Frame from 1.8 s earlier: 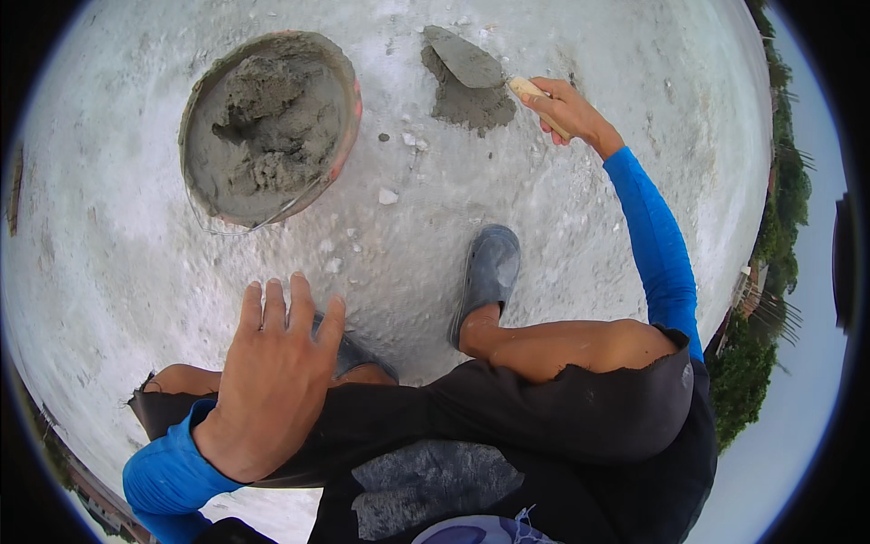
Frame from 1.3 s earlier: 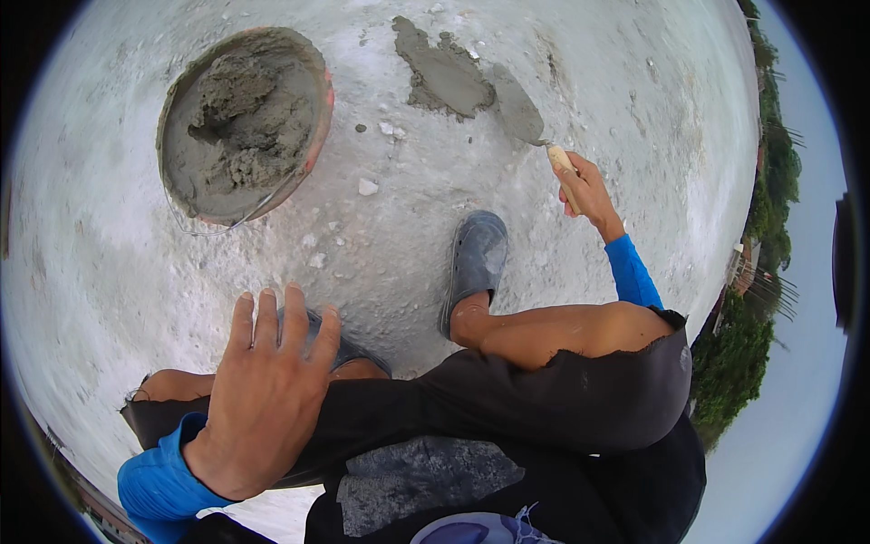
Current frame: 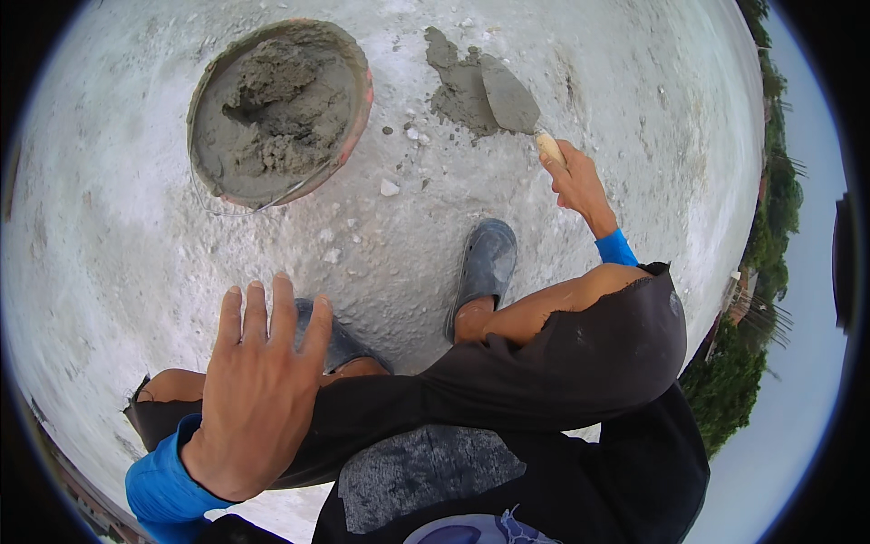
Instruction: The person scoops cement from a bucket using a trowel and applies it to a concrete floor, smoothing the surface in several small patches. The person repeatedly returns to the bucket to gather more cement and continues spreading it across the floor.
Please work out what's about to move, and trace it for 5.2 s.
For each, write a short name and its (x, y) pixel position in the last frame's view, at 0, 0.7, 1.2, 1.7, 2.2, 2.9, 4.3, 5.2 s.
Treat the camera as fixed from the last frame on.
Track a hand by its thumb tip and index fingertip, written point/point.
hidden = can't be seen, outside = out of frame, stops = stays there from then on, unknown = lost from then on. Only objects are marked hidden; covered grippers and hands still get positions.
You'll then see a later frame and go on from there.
pointed trowel with wooden handle: (526, 120) (487, 73) (516, 138) (444, 149) (493, 94) (344, 98) (607, 223) (565, 218)
left hand: (304, 365)/(314, 298) (311, 360)/(326, 296) (312, 346)/(325, 292) (318, 355)/(337, 286) (311, 354)/(324, 293) (320, 356)/(332, 301) (299, 361)/(321, 300) (294, 346)/(317, 284)
right hand: (543, 155)/(545, 152) (510, 94)/(513, 99) (522, 164)/(519, 165) (453, 181)/(454, 177) (531, 159)/(530, 122) (404, 123)/(379, 91) (594, 262)/(612, 249) (569, 246)/(559, 244)

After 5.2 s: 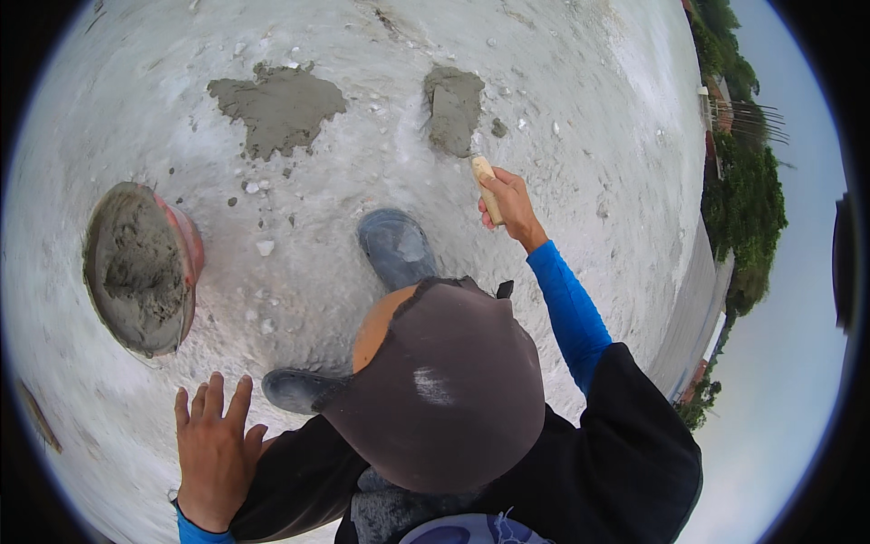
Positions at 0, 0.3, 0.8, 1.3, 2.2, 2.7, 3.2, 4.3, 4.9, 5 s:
pointed trowel with wooden handle: (462, 147) (448, 156) (512, 131) (486, 118) (517, 213) (491, 176) (474, 179) (500, 162) (479, 186) (499, 158)
right hand: (482, 175)/(474, 176) (480, 187)/(471, 184) (529, 156)/(521, 162) (502, 145)/(492, 149) (533, 244)/(529, 240) (511, 212)/(501, 208) (497, 212)/(491, 207) (518, 191)/(516, 193) (512, 209)/(504, 215) (522, 187)/(511, 194)

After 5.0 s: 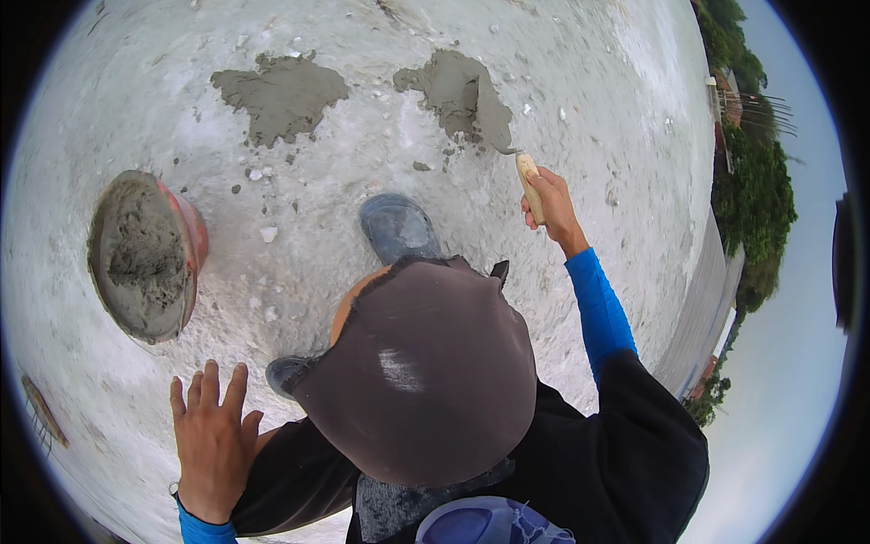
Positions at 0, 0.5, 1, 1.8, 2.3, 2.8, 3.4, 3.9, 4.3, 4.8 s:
pointed trowel with wooden handle: (504, 143) (484, 127) (496, 170) (501, 173) (484, 198) (191, 161) (161, 261) (169, 254) (245, 178) (569, 113)
left hand: (251, 418)/(235, 369) (251, 419)/(235, 369) (253, 422)/(238, 372) (255, 426)/(237, 375) (261, 424)/(244, 374) (276, 409)/(263, 366) (290, 430)/(280, 390) (282, 430)/(268, 387) (261, 423)/(254, 381) (253, 417)/(239, 375)
right hand: (528, 171)/(518, 179) (507, 157)/(498, 164) (517, 210)/(514, 202) (508, 206)/(511, 199) (499, 233)/(500, 225) (273, 157)/(240, 120) (212, 274)/(215, 262) (210, 275)/(212, 260) (310, 223)/(292, 191) (562, 152)/(577, 134)

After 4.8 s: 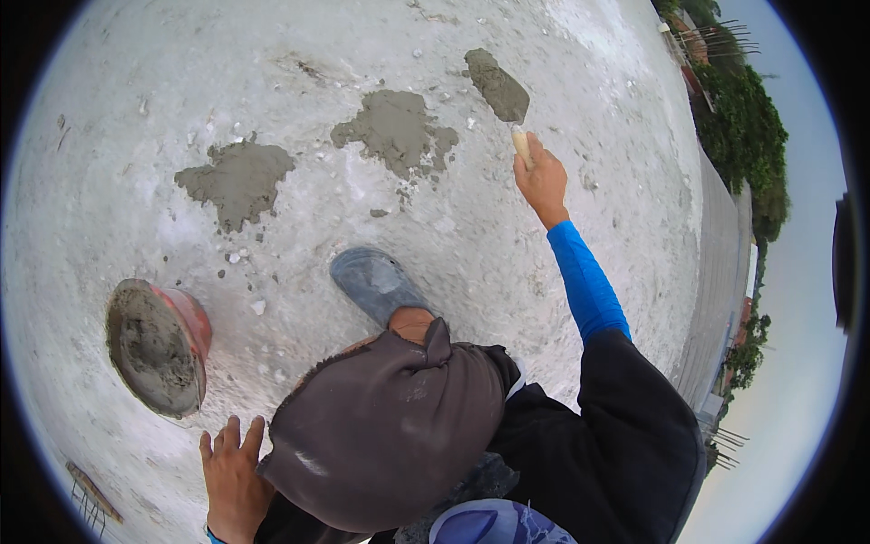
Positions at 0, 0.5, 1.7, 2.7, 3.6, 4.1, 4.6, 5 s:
pointed trowel with wooden handle: (513, 114) (494, 136) (479, 116) (457, 114) (457, 160) (435, 187) (438, 159) (422, 138)
left hand: (275, 468)/(256, 434) (270, 464)/(252, 433) (258, 453)/(243, 415) (262, 448)/(250, 408) (261, 452)/(249, 414) (269, 458)/(256, 420) (267, 456)/(252, 418) (261, 455)/(245, 418)
right hand: (516, 156)/(526, 132) (513, 155)/(513, 154) (495, 130)/(495, 143) (481, 144)/(487, 135) (480, 188)/(481, 184) (465, 216)/(466, 208) (470, 186)/(475, 163) (457, 166)/(462, 144)

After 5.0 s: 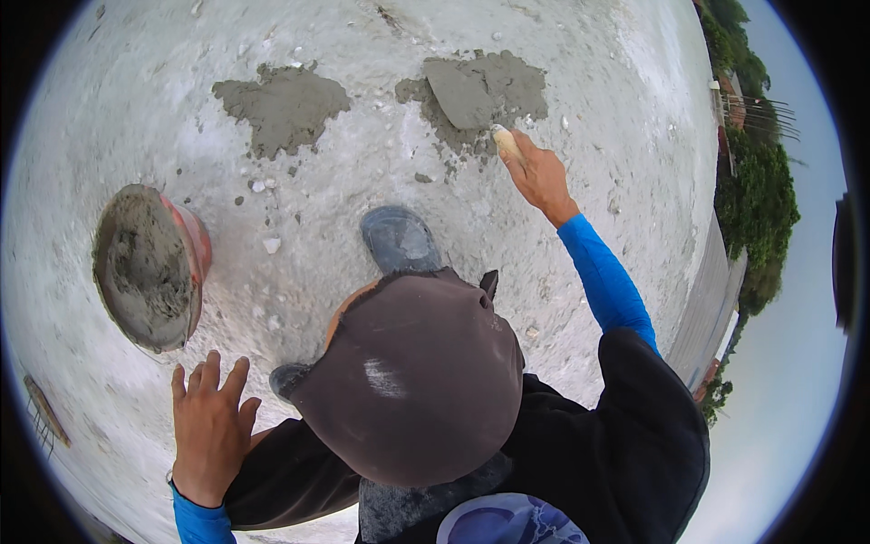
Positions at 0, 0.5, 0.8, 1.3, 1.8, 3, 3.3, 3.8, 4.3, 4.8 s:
pointed trowel with wooden handle: (481, 118) (513, 126) (487, 127) (439, 131) (507, 206) (136, 202) (115, 219) (185, 272) (194, 256) (594, 242)
left hand: (247, 408)/(237, 365) (252, 406)/(243, 363) (248, 404)/(238, 360) (256, 409)/(248, 365) (258, 420)/(251, 379) (293, 416)/(273, 389) (290, 422)/(273, 404) (342, 398)/(349, 372) (345, 405)/(343, 374) (422, 356)/(431, 325)
right hand: (509, 156)/(517, 136) (525, 151)/(518, 157) (503, 158)/(499, 158) (466, 174)/(475, 152) (517, 245)/(525, 229) (193, 166)/(155, 148) (168, 212)/(122, 210) (210, 279)/(216, 255) (248, 288)/(238, 244) (596, 285)/(595, 265)

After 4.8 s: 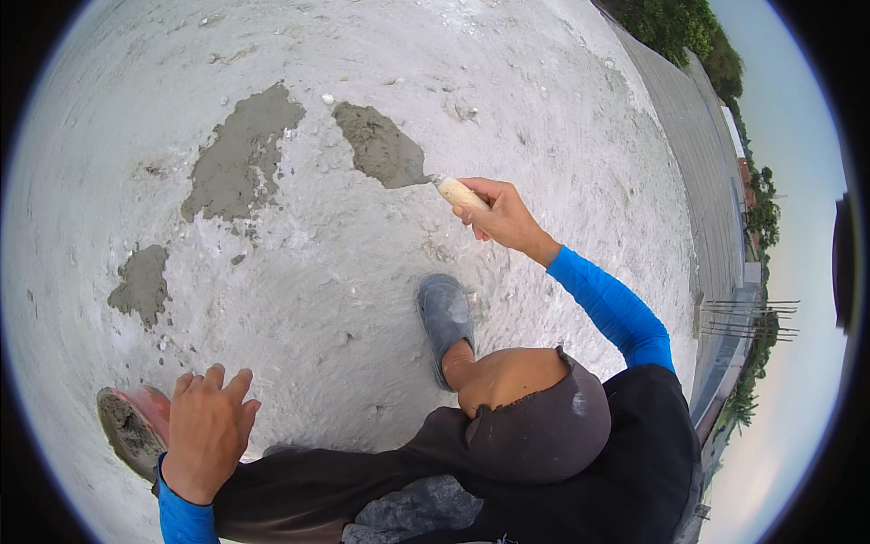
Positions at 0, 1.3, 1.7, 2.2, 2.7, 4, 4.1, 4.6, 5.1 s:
pointed trowel with wooden handle: (415, 173) (463, 146) (531, 139) (474, 162) (523, 136) (475, 138) (487, 136) (480, 137) (475, 125)
left hand: (253, 411)/(246, 383) (329, 289)/(324, 265) (314, 318)/(306, 291) (336, 330)/(330, 305) (327, 352)/(319, 328) (351, 332)/(345, 308) stops
right hand: (453, 211)/(447, 190) (481, 172)/(484, 164) (537, 154)/(540, 150) (494, 189)/(497, 173) (529, 152)/(533, 149) (495, 160)/(491, 165) (496, 156)/(497, 158) (492, 157)/(486, 162) (491, 138)/(495, 141)

